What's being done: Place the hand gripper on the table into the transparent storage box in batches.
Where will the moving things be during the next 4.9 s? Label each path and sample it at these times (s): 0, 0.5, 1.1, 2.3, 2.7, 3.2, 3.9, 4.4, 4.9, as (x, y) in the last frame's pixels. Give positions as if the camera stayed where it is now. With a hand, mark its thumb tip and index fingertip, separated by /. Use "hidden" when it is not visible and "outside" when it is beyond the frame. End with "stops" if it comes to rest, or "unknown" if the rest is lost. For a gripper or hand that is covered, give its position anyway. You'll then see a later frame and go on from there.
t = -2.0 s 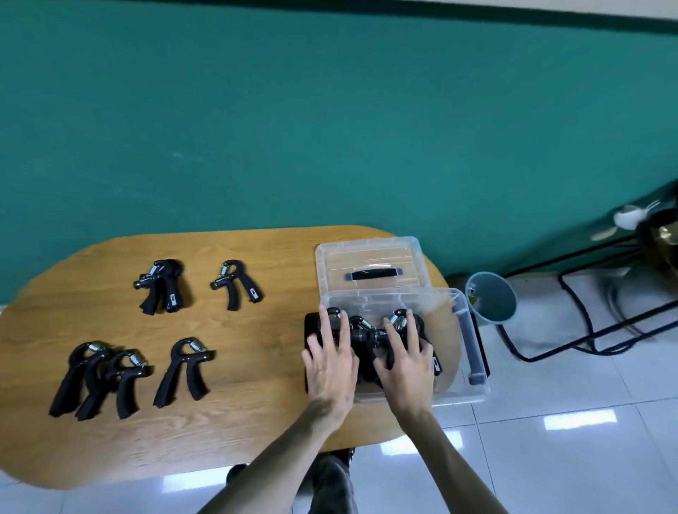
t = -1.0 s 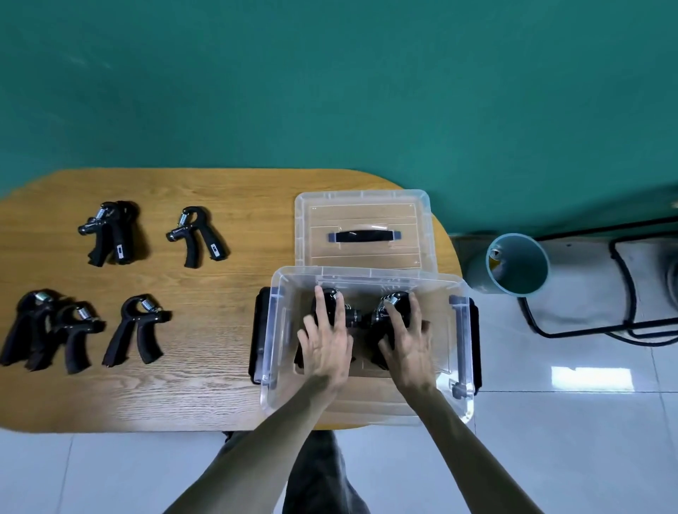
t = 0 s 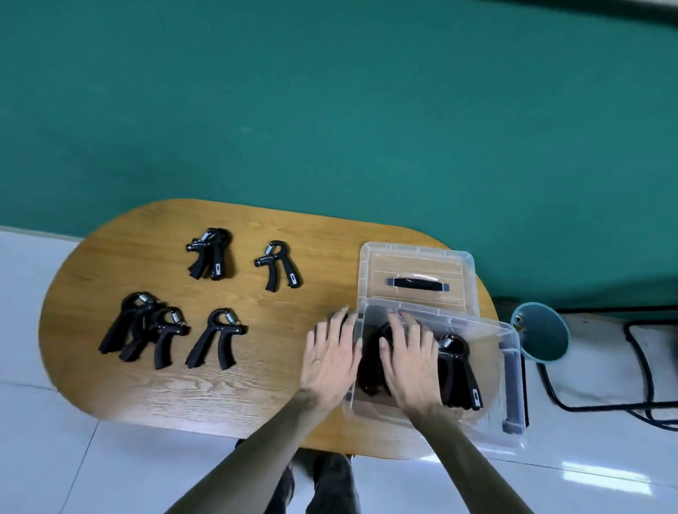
black hand gripper: (218, 335) (218, 335) (218, 335) (206, 335) (193, 328) (209, 343) (391, 355) (403, 351) (402, 351)
black hand gripper: (278, 263) (278, 263) (278, 263) (274, 286) (262, 314) (291, 327) (462, 376) (469, 360) (459, 358)
left hand: (356, 338)/(347, 315) (232, 344)/(228, 317) (222, 327)/(216, 311) (215, 335)/(200, 304) (205, 331)/(188, 293) (229, 346)/(207, 300) (400, 361)/(390, 318) (408, 350)/(397, 315) (401, 358)/(399, 322)
right hand: (387, 340)/(394, 315) (268, 344)/(282, 319) (256, 310)/(266, 292) (267, 302)/(262, 273) (251, 334)/(249, 297) (274, 352)/(278, 302) (434, 396)/(444, 350) (452, 382)/(458, 344) (447, 378)/(451, 343)

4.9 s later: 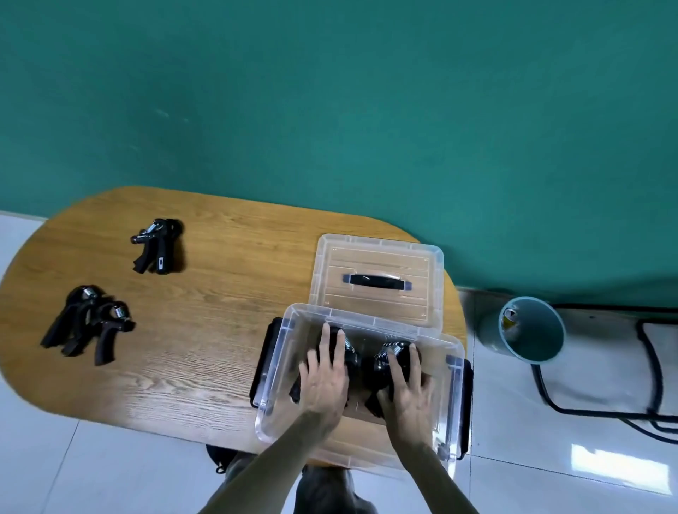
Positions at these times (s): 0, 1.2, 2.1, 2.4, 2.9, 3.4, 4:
black hand gripper: (332, 361) (293, 389) hidden hidden hidden hidden hidden
black hand gripper: (396, 372) (350, 421) hidden hidden hidden hidden hidden
black hand gripper: (73, 314) (73, 314) (73, 314) (73, 314) (75, 312) (71, 313) (55, 328)
black hand gripper: (156, 244) (156, 244) (156, 244) (156, 244) (154, 240) (151, 245) (126, 299)
left hand: (335, 367)/(333, 329) (214, 374)/(218, 354) (64, 341)/(68, 322) (76, 321)/(58, 297) (87, 303)/(69, 288) (93, 316)/(58, 284) (74, 339)/(40, 296)
right hand: (385, 391)/(392, 354) (241, 384)/(258, 362) (87, 336)/(111, 316) (115, 293)/(136, 278) (132, 253)/(139, 225) (142, 257)/(134, 229) (115, 317)/(109, 280)

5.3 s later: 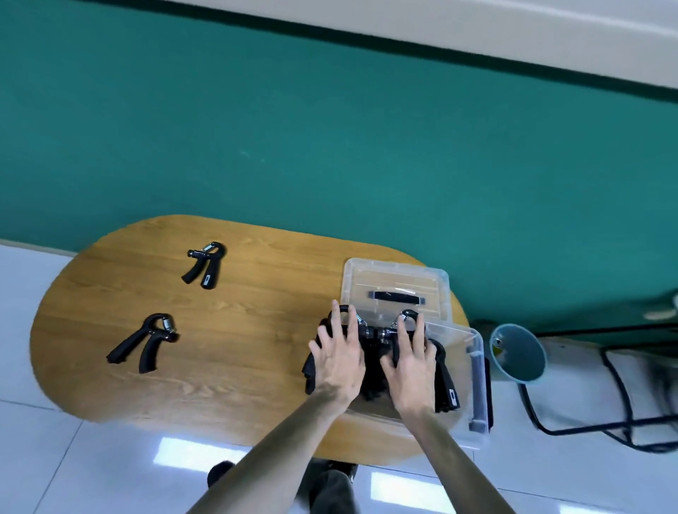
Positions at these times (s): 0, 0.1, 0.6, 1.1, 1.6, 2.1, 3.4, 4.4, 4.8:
black hand gripper: (339, 341) (354, 344) (370, 353) (371, 354) (368, 356) (368, 356) hidden hidden hidden
black hand gripper: (408, 341) (419, 347) (433, 365) (432, 366) (438, 372) (438, 372) hidden hidden hidden
black hand gripper: (206, 263) (206, 263) (206, 263) (206, 263) (206, 263) (206, 263) (206, 263) (201, 271) (199, 287)
left hand: (353, 345)/(346, 305) (365, 352)/(359, 311) (381, 360)/(376, 323) (383, 359)/(377, 323) (381, 350)/(369, 326) (271, 342)/(266, 316) (149, 343)/(130, 317) (159, 333)/(145, 309) unknown
right hand: (390, 356)/(403, 319) (401, 362)/(415, 326) (422, 380)/(433, 347) (424, 378)/(433, 348) (404, 352)/(412, 337) (289, 348)/(302, 325) (180, 313)/(195, 299) (192, 289)/(188, 259) unknown

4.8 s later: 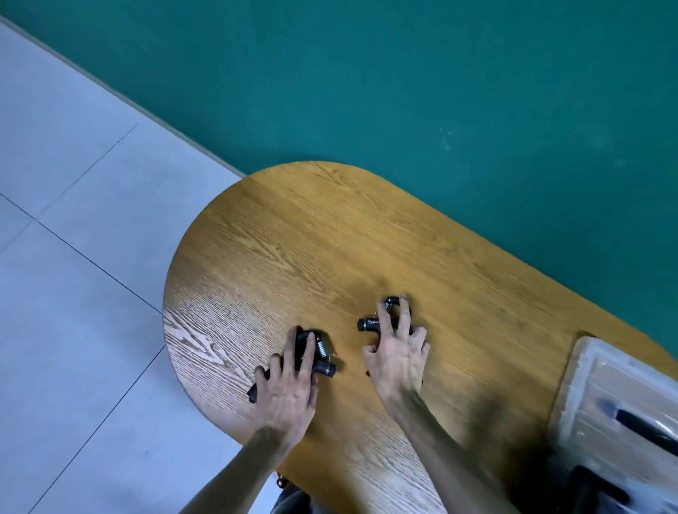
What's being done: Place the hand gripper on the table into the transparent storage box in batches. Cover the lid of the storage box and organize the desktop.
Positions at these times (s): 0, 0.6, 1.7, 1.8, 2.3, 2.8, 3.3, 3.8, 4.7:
black hand gripper: (312, 371) (339, 462) outside outside outside outside stops
black hand gripper: (401, 324) (459, 477) outside outside outside outside outside stops

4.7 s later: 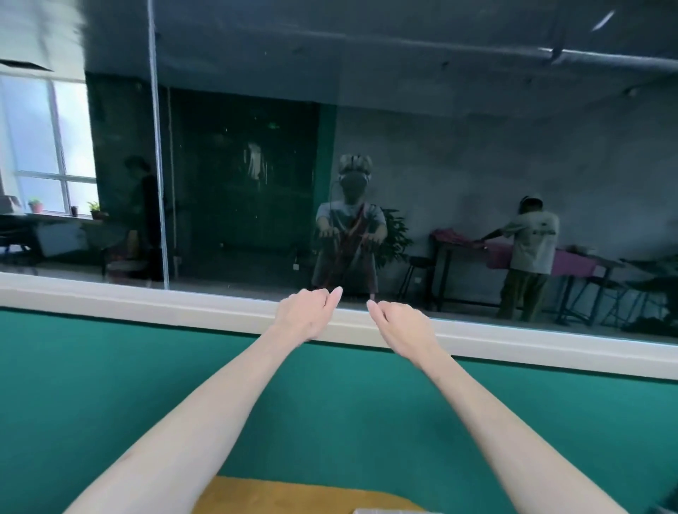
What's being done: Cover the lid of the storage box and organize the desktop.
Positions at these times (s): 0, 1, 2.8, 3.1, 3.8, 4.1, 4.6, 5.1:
transparent box lid with black handle: (392, 511) (392, 511) hidden outside (424, 499) outside outside outside
left hand: (337, 289)/(319, 316) (392, 385)/(376, 373) unknown
right hand: (372, 302)/(390, 329) (419, 387)/(423, 387) unknown

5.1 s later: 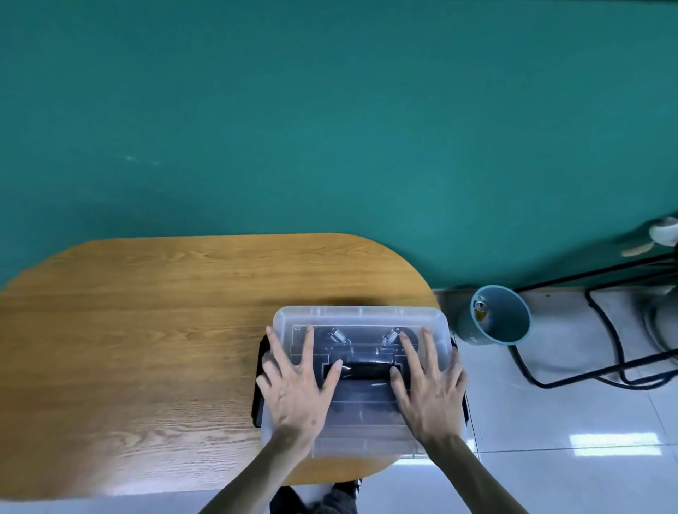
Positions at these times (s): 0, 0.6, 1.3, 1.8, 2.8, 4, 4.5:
left hand: (336, 359)/(303, 324) (333, 370)/(306, 331) (324, 370)/(304, 330) (303, 386)/(276, 349) (300, 384)/(280, 345) (321, 380)/(293, 345) (324, 381)/(300, 346)
right hand: (395, 371)/(407, 337) (401, 374)/(410, 341) (410, 366)/(429, 333) (434, 389)/(457, 353) (422, 396)/(448, 355) (408, 375)/(423, 349) (408, 375)/(423, 348)

